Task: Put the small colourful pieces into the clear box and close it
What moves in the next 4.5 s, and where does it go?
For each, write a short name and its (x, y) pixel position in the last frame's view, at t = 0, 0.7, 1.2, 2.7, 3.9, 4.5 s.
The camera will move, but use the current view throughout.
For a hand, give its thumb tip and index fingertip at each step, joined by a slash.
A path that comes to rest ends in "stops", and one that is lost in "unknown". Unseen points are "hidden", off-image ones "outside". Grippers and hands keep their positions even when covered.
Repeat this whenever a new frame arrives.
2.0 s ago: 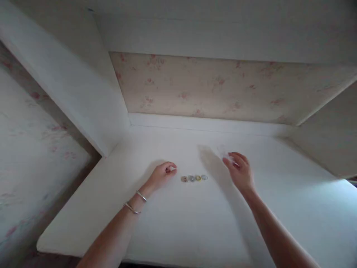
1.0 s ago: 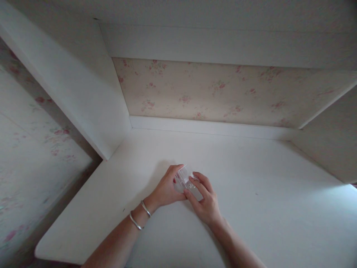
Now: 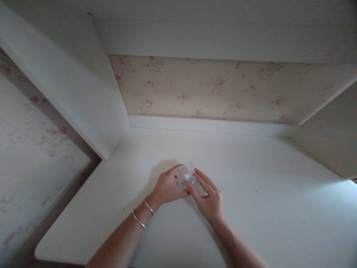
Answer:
clear plastic compartment box: (183, 178) (178, 164) (182, 159) (191, 163) hidden hidden
clear square lid: (194, 181) (231, 163) (228, 168) (230, 171) stops
left hand: (188, 190)/(185, 166) (184, 178)/(174, 156) (187, 166)/(179, 149) (190, 172)/(190, 156) (185, 181)/(186, 182) (187, 185)/(189, 186)
right hand: (192, 185)/(193, 174) (239, 166)/(232, 167) (240, 167)/(238, 167) (196, 185)/(192, 183) (194, 161)/(192, 161) (191, 158)/(189, 158)

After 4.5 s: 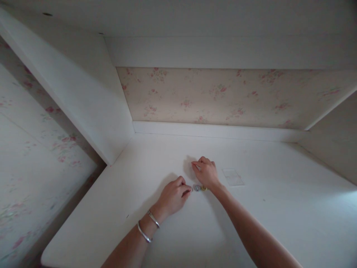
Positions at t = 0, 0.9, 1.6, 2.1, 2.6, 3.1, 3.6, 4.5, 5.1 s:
left hand: (190, 192)/(192, 193) (191, 174)/(192, 174) (187, 168)/(189, 167) (189, 177)/(191, 172) (184, 181)/(195, 175) (183, 182)/(196, 177) (188, 183)/(194, 184) (191, 192)/(194, 192) (192, 185)/(192, 188)
right hand: (195, 164)/(192, 164) (210, 173)/(206, 175) (207, 177)/(204, 178) (194, 193)/(193, 194) (194, 191)/(192, 192) (195, 192)/(191, 192) (204, 178)/(200, 176) (204, 166)/(202, 166) (210, 177)/(206, 177)

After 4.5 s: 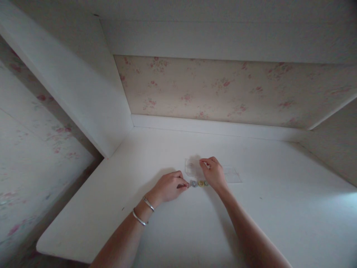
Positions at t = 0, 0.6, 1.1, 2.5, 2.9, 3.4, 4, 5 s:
small pink rings: (187, 185) (187, 184) (192, 163) stops
left hand: (187, 187)/(190, 187) (188, 180)/(189, 183) (193, 163)/(194, 164) (188, 186)/(188, 188) (189, 167)/(189, 169) (189, 161)/(190, 163) (182, 173)/(183, 176) (189, 186)/(192, 189)
right hand: (202, 162)/(199, 162) (207, 173)/(203, 173) (190, 186)/(190, 189) (202, 168)/(199, 169) (201, 183)/(198, 185) (195, 190)/(192, 190) (189, 188)/(186, 191) (198, 178)/(196, 180)

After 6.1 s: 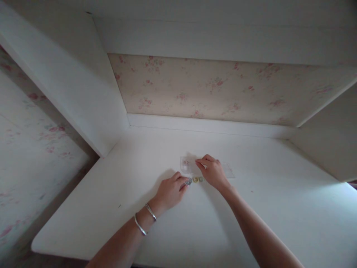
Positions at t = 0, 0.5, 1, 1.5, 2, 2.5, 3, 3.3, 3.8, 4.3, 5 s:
small blue rings: (189, 181) (189, 181) (189, 181) (189, 181) (189, 181) (189, 180) (190, 181) (190, 181) (189, 179) (189, 179) (193, 162)
left hand: (187, 186)/(190, 182) (189, 186)/(189, 187) (188, 184)/(190, 185) (194, 163)/(194, 164) (190, 163)/(193, 163) (184, 177)/(187, 177) (188, 185)/(190, 181) (188, 184)/(189, 183) (188, 184)/(189, 184) (187, 181)/(188, 182) (193, 160)/(193, 161)
right hand: (198, 162)/(195, 162) (200, 160)/(197, 160) (202, 175)/(198, 176) (195, 189)/(195, 192) (195, 187)/(194, 190) (194, 182)/(191, 182) (198, 161)/(195, 161) (200, 161)/(197, 162) (202, 173)/(199, 173) (201, 173)/(198, 174) (194, 183)/(191, 183)

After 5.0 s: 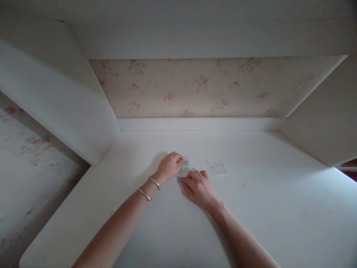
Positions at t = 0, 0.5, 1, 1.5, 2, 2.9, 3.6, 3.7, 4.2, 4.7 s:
small yellow rings: (188, 179) (188, 179) (188, 179) (188, 179) (188, 179) (188, 179) (188, 179) (188, 179) (189, 179) (179, 170)
left hand: (183, 159)/(183, 161) (176, 159)/(178, 161) (173, 175)/(175, 178) (173, 177)/(174, 181) (177, 185)/(179, 185) (183, 167)/(184, 169) (185, 174)/(187, 178) (187, 181)/(188, 182) (188, 182)/(190, 182) (179, 171)/(182, 171)
right hand: (184, 182)/(182, 183) (183, 184)/(182, 187) (181, 182)/(179, 183) (179, 183)/(176, 185) (190, 165)/(188, 165) (192, 177)/(190, 178) (196, 173)/(193, 173) (198, 172)/(194, 171) (196, 173)/(192, 172) (190, 179)/(189, 179)

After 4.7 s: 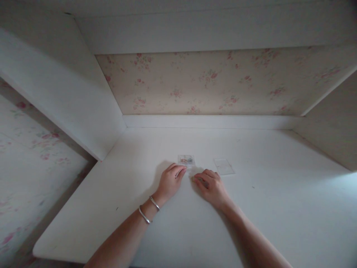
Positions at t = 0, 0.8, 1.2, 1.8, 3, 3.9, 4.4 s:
small green rings: (198, 177) (198, 177) (198, 177) (198, 177) (198, 177) (198, 177) (196, 165)
left hand: (185, 170)/(188, 170) (180, 173)/(186, 172) (183, 177)/(189, 177) (192, 184)/(194, 183) (185, 171)/(187, 173) (186, 180)/(189, 181) (192, 185)/(191, 188)
right hand: (197, 179)/(195, 178) (197, 180)/(194, 180) (196, 182)/(193, 182) (198, 174)/(195, 172) (195, 182)/(193, 183) (193, 171)/(190, 172) (197, 164)/(195, 166)

